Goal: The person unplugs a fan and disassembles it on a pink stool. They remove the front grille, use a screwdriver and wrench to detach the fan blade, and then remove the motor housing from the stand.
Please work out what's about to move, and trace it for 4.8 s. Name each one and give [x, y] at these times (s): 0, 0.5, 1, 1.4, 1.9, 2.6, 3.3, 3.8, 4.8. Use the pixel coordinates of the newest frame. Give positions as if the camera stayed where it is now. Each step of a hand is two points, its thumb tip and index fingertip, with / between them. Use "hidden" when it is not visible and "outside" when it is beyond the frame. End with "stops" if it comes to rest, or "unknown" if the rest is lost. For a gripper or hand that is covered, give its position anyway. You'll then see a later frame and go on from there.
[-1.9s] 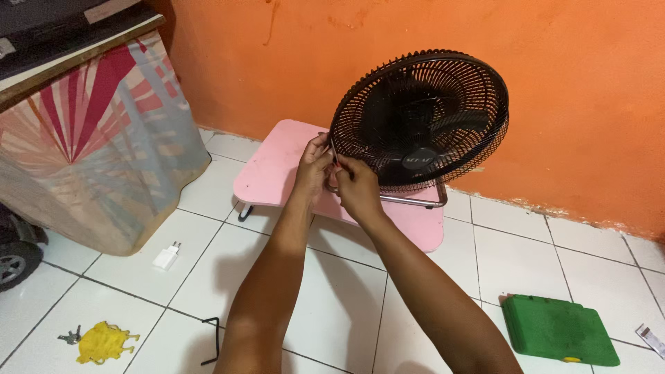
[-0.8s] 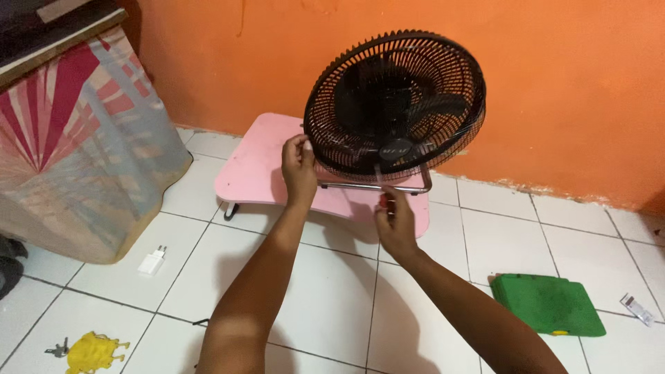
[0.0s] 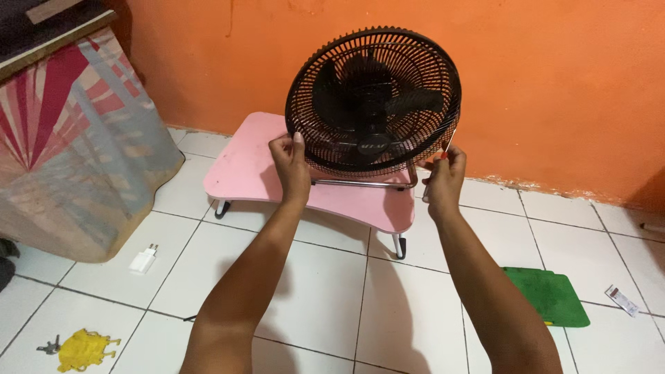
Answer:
round wire fan grille: [373, 125] [368, 122] [367, 125] [364, 121] [366, 121] [355, 143] [344, 204] [461, 244] [481, 233]
screwdriver with red collar: [443, 158] [402, 203] [380, 196] [379, 194] [381, 197] [392, 213] [407, 228] [557, 271] [521, 269]
left hand: [297, 135]/[294, 140] [325, 142]/[283, 131] [329, 156]/[315, 153] [324, 153]/[322, 155] [324, 153]/[304, 154] [299, 155]/[308, 156] [296, 172]/[320, 165] [395, 190]/[409, 203] [471, 219]/[461, 208]
right hand: [443, 155]/[445, 144] [402, 187]/[394, 179] [380, 192]/[375, 186] [382, 191]/[376, 183] [379, 184]/[373, 185] [385, 190]/[379, 202] [406, 210]/[403, 210] [544, 269]/[539, 265] [509, 259]/[521, 268]

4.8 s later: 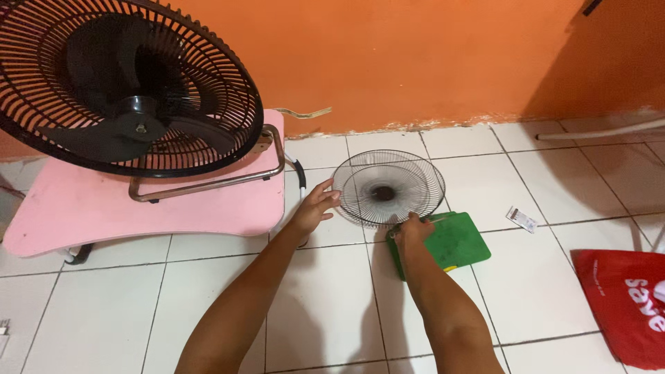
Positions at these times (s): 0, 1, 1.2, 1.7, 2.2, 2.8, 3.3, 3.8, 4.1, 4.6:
round wire fan grille: [387, 190] [370, 172] stops
screwdriver with red collar: [421, 221] [238, 189] [222, 200] [366, 231] [391, 243] [378, 242] [384, 249] stops
green socket set case: [447, 243] [447, 243] [447, 243] [447, 243] [447, 243] [428, 244] [439, 245] [450, 250] [454, 253] [456, 259]
left hand: [336, 195]/[333, 181] [248, 171]/[257, 166] [232, 177]/[240, 185] [339, 221]/[340, 203] [380, 254]/[389, 236] [366, 257]/[369, 246] [426, 287]/[415, 240] [426, 296]/[423, 246] [431, 301]/[425, 251] [431, 278]/[419, 243]
right hand: [409, 213]/[422, 218] [251, 193]/[256, 179] [231, 206]/[241, 190] [373, 212]/[380, 209] [425, 241]/[424, 245] [440, 258]/[435, 267] [446, 258]/[440, 270] [458, 259]/[446, 264] [465, 264]/[454, 268] [496, 256]/[480, 268]

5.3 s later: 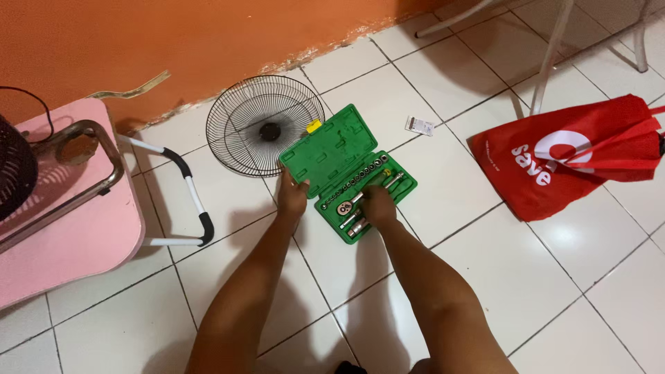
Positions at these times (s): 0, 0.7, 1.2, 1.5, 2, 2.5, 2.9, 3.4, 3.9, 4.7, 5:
green socket set case: [348, 175] [345, 171] [347, 170] [348, 172] [351, 173] [351, 172] [349, 172] [361, 182] stops
green-handled ratchet wrench: [362, 193] [362, 193] [362, 193] [362, 193] [359, 197] [370, 196] [374, 187] [367, 186] [371, 185] [287, 171] [176, 196]
small chrome socket: hidden hidden hidden hidden hidden hidden hidden hidden hidden [249, 171] [120, 196]
left hand: [307, 180]/[292, 160] [336, 219]/[331, 209] [338, 217]/[333, 208] [339, 217]/[335, 207] [337, 218]/[333, 208] [337, 217]/[332, 206] [335, 216]/[331, 207] [331, 217]/[331, 208] [333, 219]/[334, 209] [255, 175]/[244, 155] [131, 201]/[115, 183]
right hand: [364, 199]/[364, 190] [358, 197]/[357, 183] [366, 193]/[359, 182] [362, 200]/[360, 186] [368, 198]/[358, 189] [371, 203]/[366, 192] [370, 189]/[361, 174] [368, 185]/[365, 171] [371, 185]/[366, 174] [270, 156]/[263, 161] [151, 175]/[152, 185]

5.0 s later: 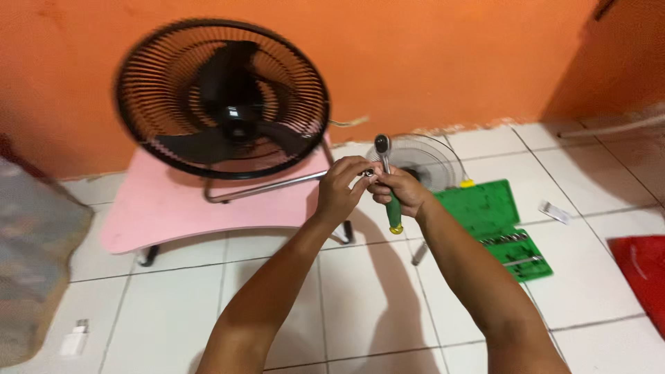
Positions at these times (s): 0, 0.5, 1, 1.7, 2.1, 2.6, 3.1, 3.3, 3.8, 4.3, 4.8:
black electric fan: [226, 102] [226, 102] [226, 102] [226, 102] [226, 102] [226, 102] [226, 102] [226, 102] [226, 102] [226, 102] [243, 89]
green-handled ratchet wrench: [389, 185] [320, 173] [319, 166] [306, 151] [301, 152] [289, 167] [269, 169] [268, 169] [275, 179] [279, 166] [274, 168]
small chrome socket: [367, 172] [247, 141] [240, 132] [244, 131] [242, 133] [246, 141] [252, 139] [251, 141] [254, 147] [247, 139] [242, 150]
black three-blade fan propeller: [235, 122] [235, 122] [235, 122] [235, 122] [235, 122] [235, 122] [235, 122] [235, 122] [235, 122] [235, 122] [245, 112]
left hand: [370, 178]/[369, 164] [250, 148]/[242, 140] [244, 138]/[237, 130] [250, 138]/[243, 129] [249, 140]/[239, 132] [255, 141]/[242, 138] [244, 136]/[242, 140] [241, 134]/[243, 140] [247, 140]/[244, 149] [222, 134]/[218, 142] [197, 134]/[194, 136]
right hand: [376, 168]/[372, 175] [301, 155]/[295, 161] [298, 152]/[297, 159] [283, 143]/[286, 134] [284, 144]/[283, 137] [279, 163]/[279, 132] [260, 161]/[259, 134] [260, 164]/[261, 138] [260, 167]/[262, 140] [262, 157]/[265, 139] [251, 163]/[252, 146]

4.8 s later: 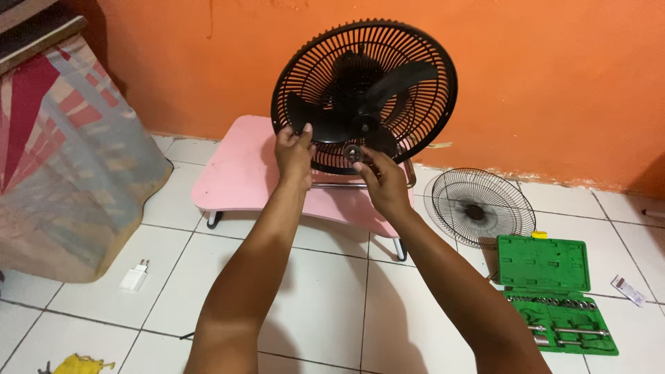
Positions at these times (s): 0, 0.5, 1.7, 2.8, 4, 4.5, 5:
green-handled ratchet wrench: [376, 175] [389, 170] [417, 137] [405, 157] [385, 164] [386, 169] [401, 174]
small chrome socket: [353, 151] [360, 139] [367, 135] [368, 138] [361, 136] [362, 141] [361, 159]
left hand: [308, 127]/[302, 128] [316, 133]/[312, 124] [318, 133]/[314, 123] [319, 137]/[316, 128] [317, 141]/[312, 130] stops
right hand: [358, 165]/[361, 149] [370, 158]/[372, 143] [384, 147]/[375, 131] [366, 157]/[388, 150] [356, 154]/[371, 152] [356, 159]/[370, 153] [363, 181]/[380, 166]

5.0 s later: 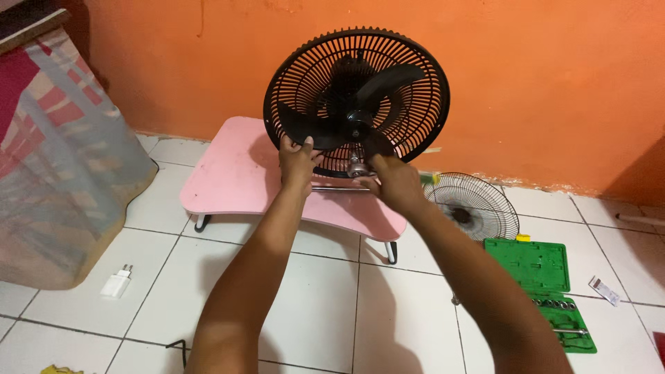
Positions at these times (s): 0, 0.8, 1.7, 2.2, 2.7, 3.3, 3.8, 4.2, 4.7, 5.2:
green-handled ratchet wrench: [395, 173] [392, 179] [405, 175] [399, 154] [399, 153] [398, 151] [383, 193] [390, 215] stops
small chrome socket: [355, 159] [385, 149] [392, 145] [359, 136] [355, 139] [353, 141] [355, 178] [355, 210] stops
left hand: [310, 138]/[302, 132] [355, 139]/[357, 129] [344, 137]/[332, 122] [346, 138]/[337, 118] [343, 137]/[338, 118] [343, 137]/[337, 117] [341, 141]/[334, 119] [341, 142]/[335, 118] [336, 143]/[339, 121] [334, 145]/[338, 122]
right hand: [357, 180]/[373, 165] [382, 159]/[395, 142] [389, 150]/[399, 145] [356, 157]/[364, 132] [358, 161]/[360, 137] [358, 156]/[359, 135] [355, 190]/[359, 172] [363, 217]/[354, 205] [355, 144]/[364, 143] [357, 131]/[364, 132]

